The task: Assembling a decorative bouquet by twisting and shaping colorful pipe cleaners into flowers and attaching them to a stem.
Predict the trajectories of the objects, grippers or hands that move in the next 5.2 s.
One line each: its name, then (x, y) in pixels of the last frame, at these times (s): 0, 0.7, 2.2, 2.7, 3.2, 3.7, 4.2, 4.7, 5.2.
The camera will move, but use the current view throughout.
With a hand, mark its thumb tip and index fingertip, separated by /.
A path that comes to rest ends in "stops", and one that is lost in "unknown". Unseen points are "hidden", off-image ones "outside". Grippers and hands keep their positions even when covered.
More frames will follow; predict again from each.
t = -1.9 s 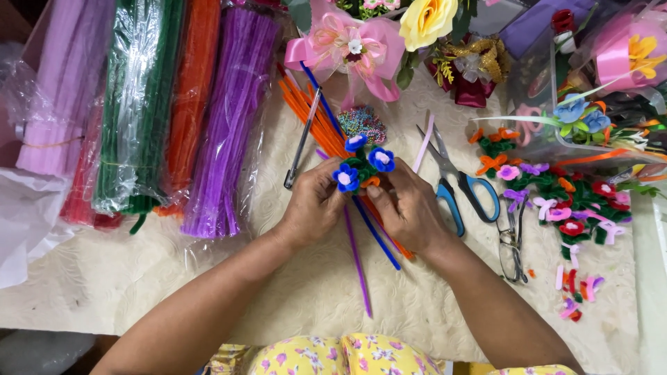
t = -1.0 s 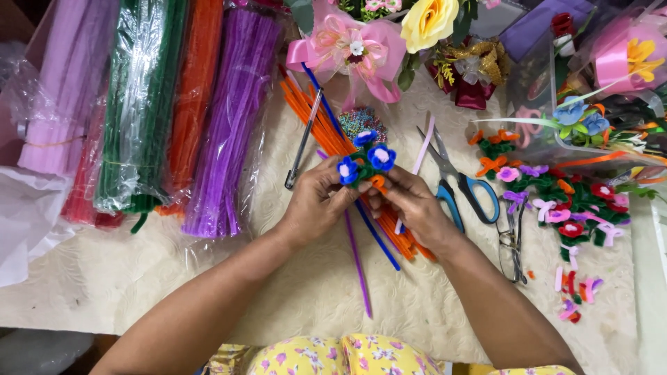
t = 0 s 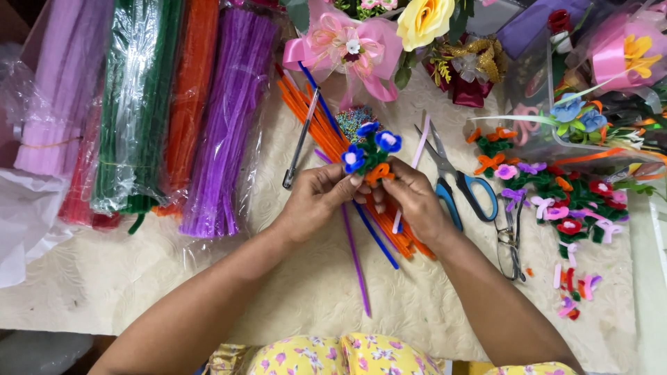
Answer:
left hand: (362, 176)/(368, 184) (372, 182)/(378, 175) (353, 185)/(353, 187) (349, 185)/(351, 187) (360, 182)/(361, 172) (360, 180)/(358, 175) (361, 184)/(358, 182) (357, 184)/(352, 187) (356, 180)/(352, 176)
right hand: (385, 175)/(370, 181) (379, 175)/(366, 187) (363, 188)/(366, 179) (362, 188)/(368, 185) (368, 182)/(372, 174) (376, 183)/(371, 170) stops

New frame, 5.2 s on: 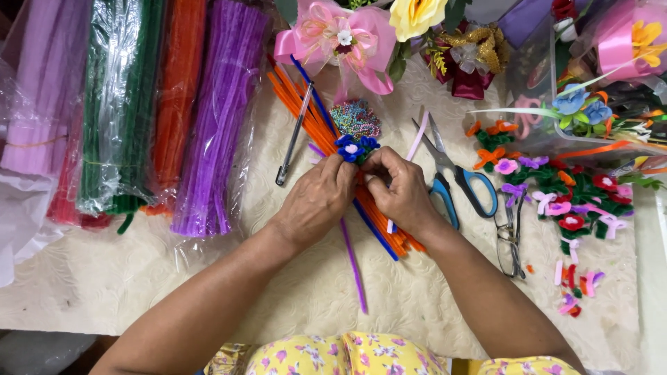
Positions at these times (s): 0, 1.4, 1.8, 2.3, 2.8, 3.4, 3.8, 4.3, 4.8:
left hand: (352, 176)/(348, 172) (349, 179)/(350, 170) (343, 178)/(343, 161) (359, 184)/(349, 146) (357, 173)/(360, 166) (356, 175)/(355, 157) stops
right hand: (370, 176)/(364, 169) (369, 173)/(361, 171) (368, 175)/(365, 165) (374, 176)/(369, 172) (374, 178)/(379, 174) (364, 176)/(366, 178) stops

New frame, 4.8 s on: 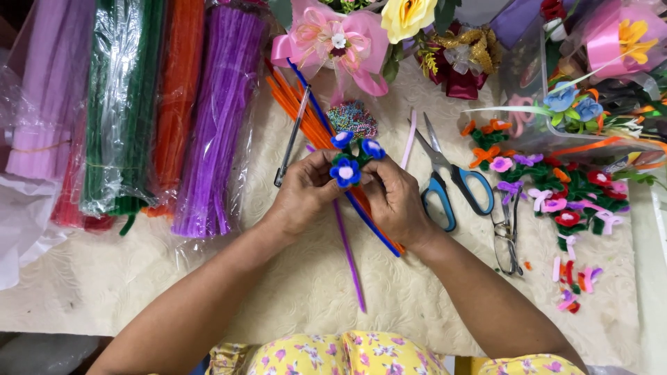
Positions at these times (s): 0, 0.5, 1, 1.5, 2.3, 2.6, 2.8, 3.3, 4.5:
blue pipe-cleaner flower bouquet with orange bow: (354, 159) (353, 156) (355, 166) (358, 166) (363, 171) (353, 156) (342, 152) (362, 149) (351, 160)
left hand: (356, 179)/(350, 161) (355, 179)/(353, 161) (359, 192)/(357, 165) (360, 196)/(358, 166) (357, 183)/(353, 154) (352, 180)/(343, 152) (349, 176)/(340, 154) (356, 177)/(354, 160) (346, 180)/(339, 181)
right hand: (366, 172)/(362, 178) (361, 182)/(356, 174) (365, 189)/(362, 189) (371, 188)/(363, 187) (371, 172)/(370, 185) (370, 167)/(364, 174) (375, 169)/(367, 169) (373, 163)/(360, 172) (361, 182)/(356, 172)

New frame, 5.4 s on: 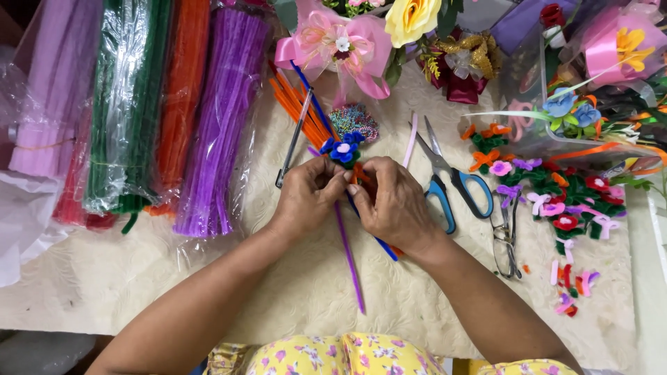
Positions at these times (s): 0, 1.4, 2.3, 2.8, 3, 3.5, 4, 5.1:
blue pipe-cleaner flower bouquet with orange bow: (345, 154) (361, 159) (358, 157) (351, 164) (353, 158) (351, 152) (359, 159) (357, 162)
left hand: (344, 177)/(345, 180) (356, 175)/(354, 171) (365, 181)/(361, 180) (354, 186)/(348, 185) (344, 183)/(339, 183) (344, 179)/(340, 178) (346, 184)/(339, 181) (346, 186)/(340, 182)
right hand: (353, 185)/(364, 164) (359, 180)/(349, 184) (365, 187)/(357, 192) (363, 183)/(356, 196) (365, 183)/(359, 196) (358, 181)/(353, 180) (358, 188)/(354, 187) (365, 183)/(361, 184)

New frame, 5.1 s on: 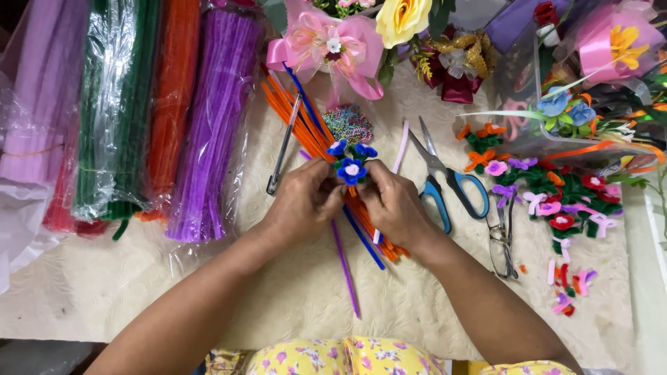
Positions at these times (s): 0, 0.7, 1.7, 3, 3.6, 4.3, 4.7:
left hand: (341, 189)/(335, 184) (348, 179)/(340, 186) (337, 173)/(340, 177) (338, 181)/(344, 175) (335, 186)/(332, 185) (343, 185)/(339, 180) (340, 180)/(338, 180)
right hand: (360, 185)/(356, 186) (359, 186)/(350, 200) (363, 177)/(357, 188) (353, 177)/(348, 187) (362, 176)/(358, 178) (366, 177)/(357, 181) (361, 179)/(352, 183)

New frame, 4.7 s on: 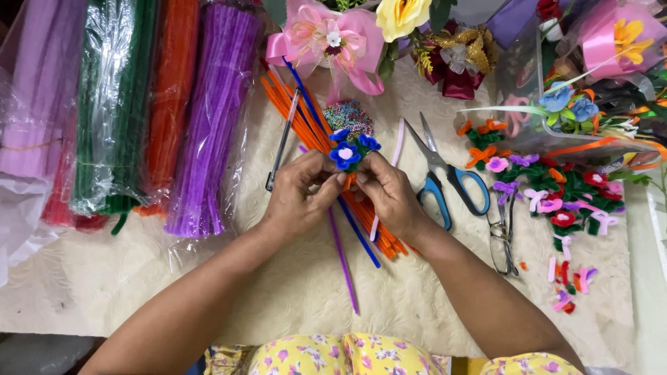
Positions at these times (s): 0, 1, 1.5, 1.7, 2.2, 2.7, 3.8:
blue pipe-cleaner flower bouquet with orange bow: (351, 153) (354, 155) (356, 156) (353, 156) (351, 159) (346, 160) (365, 153)
left hand: (339, 176)/(337, 176) (340, 175)/(337, 174) (341, 170)/(340, 175) (350, 172)/(350, 172) (348, 175)/(350, 172) (361, 181)/(347, 170) (353, 175)/(353, 160)
right hand: (361, 175)/(352, 179) (362, 170)/(354, 181) (362, 173)/(354, 171) (359, 177)/(348, 168) (365, 175)/(354, 156) (360, 182)/(357, 172) (370, 164)/(368, 159)

